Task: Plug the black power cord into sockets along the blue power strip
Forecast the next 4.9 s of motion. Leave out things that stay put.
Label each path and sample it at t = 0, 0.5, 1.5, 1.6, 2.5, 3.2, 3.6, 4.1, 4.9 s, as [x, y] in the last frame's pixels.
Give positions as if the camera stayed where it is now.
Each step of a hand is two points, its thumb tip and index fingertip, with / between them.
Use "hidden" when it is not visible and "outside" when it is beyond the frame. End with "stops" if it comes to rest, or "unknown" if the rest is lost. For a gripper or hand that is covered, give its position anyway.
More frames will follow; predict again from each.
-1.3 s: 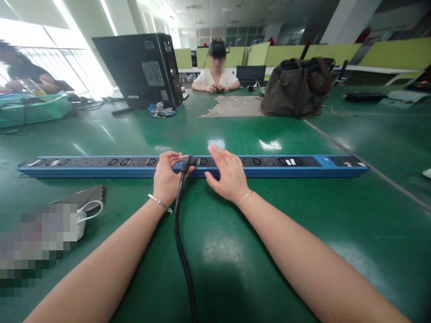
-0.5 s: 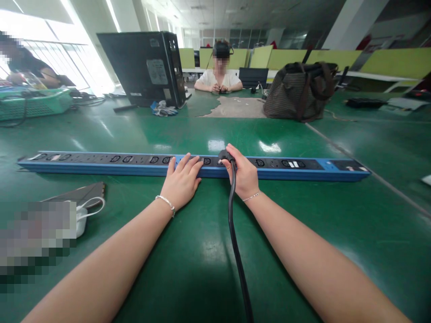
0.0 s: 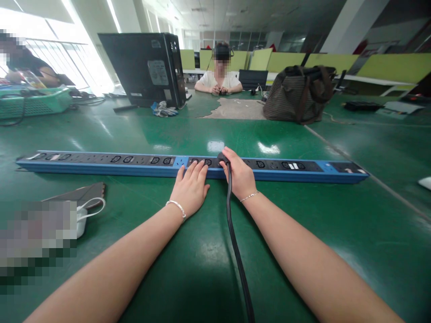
black power cord with plug: [232, 231] [228, 233] [228, 237] [226, 238] [224, 239] [223, 240] [224, 239] stops
left hand: [208, 184]/[209, 166] [203, 178]/[209, 168] [201, 172]/[207, 167] [201, 174]/[209, 169] [210, 178]/[207, 167] [202, 173]/[207, 168] stops

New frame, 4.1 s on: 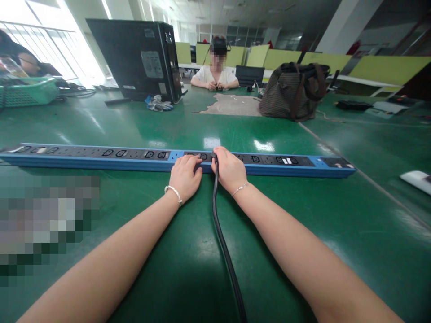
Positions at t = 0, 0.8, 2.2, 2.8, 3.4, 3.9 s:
black power cord with plug: [220, 231] [218, 229] [224, 226] [304, 231] [298, 236] [291, 237]
right hand: [215, 159]/[212, 152] [214, 159]/[212, 150] [223, 150]/[216, 143] [283, 156]/[282, 147] [272, 159]/[267, 150] [271, 163]/[266, 152]

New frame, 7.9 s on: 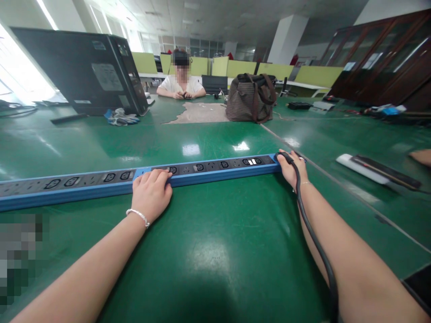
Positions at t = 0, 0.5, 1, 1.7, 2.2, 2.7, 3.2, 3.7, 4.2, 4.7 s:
black power cord with plug: [308, 224] [317, 223] [305, 224] [299, 226] [297, 226] [299, 229] [299, 227] [299, 220] [300, 220] [284, 220]
right hand: [280, 156]/[278, 152] [303, 149]/[294, 147] [274, 152]/[269, 150] [269, 158]/[269, 152] [269, 156]/[267, 153] [270, 157]/[269, 153] [271, 158]/[269, 153] [275, 155]/[272, 153] [275, 157]/[268, 154] [251, 162]/[253, 153]

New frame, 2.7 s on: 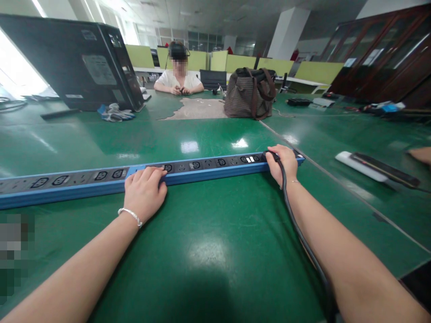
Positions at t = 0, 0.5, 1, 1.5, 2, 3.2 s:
black power cord with plug: [296, 228] [297, 225] [297, 219] [298, 219] [281, 219] [276, 231]
right hand: [269, 155]/[267, 151] [270, 155]/[267, 150] [273, 153]/[270, 151] [274, 154]/[267, 152] [248, 160]/[251, 151] [233, 156]/[237, 157]

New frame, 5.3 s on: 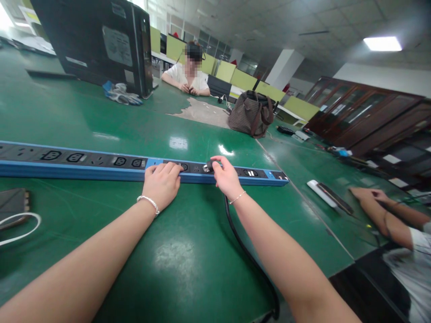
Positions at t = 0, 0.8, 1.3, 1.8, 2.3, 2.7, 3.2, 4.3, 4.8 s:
black power cord with plug: [238, 237] [218, 233] [215, 232] [219, 236] [222, 240] [223, 239] [213, 234] [209, 239] [209, 239]
left hand: [179, 176]/[182, 170] [179, 176]/[183, 171] [179, 177]/[183, 172] [179, 176]/[183, 172] [178, 177]/[182, 171] [179, 176]/[182, 171] [181, 176]/[181, 171] [202, 165]/[198, 165] [201, 164]/[196, 164]
right hand: [214, 163]/[210, 161] [198, 162]/[198, 162] [194, 162]/[196, 162] [198, 160]/[198, 163] [195, 165]/[197, 166] [194, 165]/[196, 165] [221, 170]/[217, 170] [211, 175]/[209, 166] [210, 176]/[209, 165]

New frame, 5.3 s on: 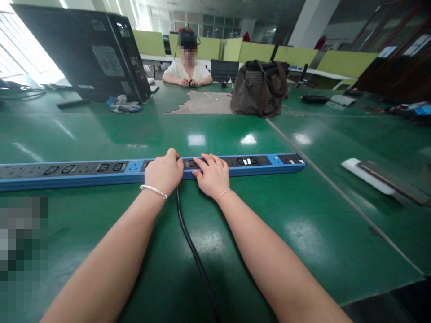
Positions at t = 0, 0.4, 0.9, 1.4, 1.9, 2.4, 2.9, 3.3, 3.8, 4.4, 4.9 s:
black power cord with plug: [187, 235] [188, 225] [117, 248] [128, 243] [127, 244] [132, 244] [133, 246] [137, 249] [137, 253] [123, 250] [66, 261]
left hand: [179, 159]/[176, 160] [173, 133]/[165, 133] [113, 148]/[108, 152] [130, 158]/[123, 160] [136, 162]/[130, 161] [137, 161]/[131, 162] [137, 161]/[132, 162] [130, 164]/[131, 160] [133, 166]/[133, 160] [117, 136]/[112, 137] [72, 154]/[64, 157]

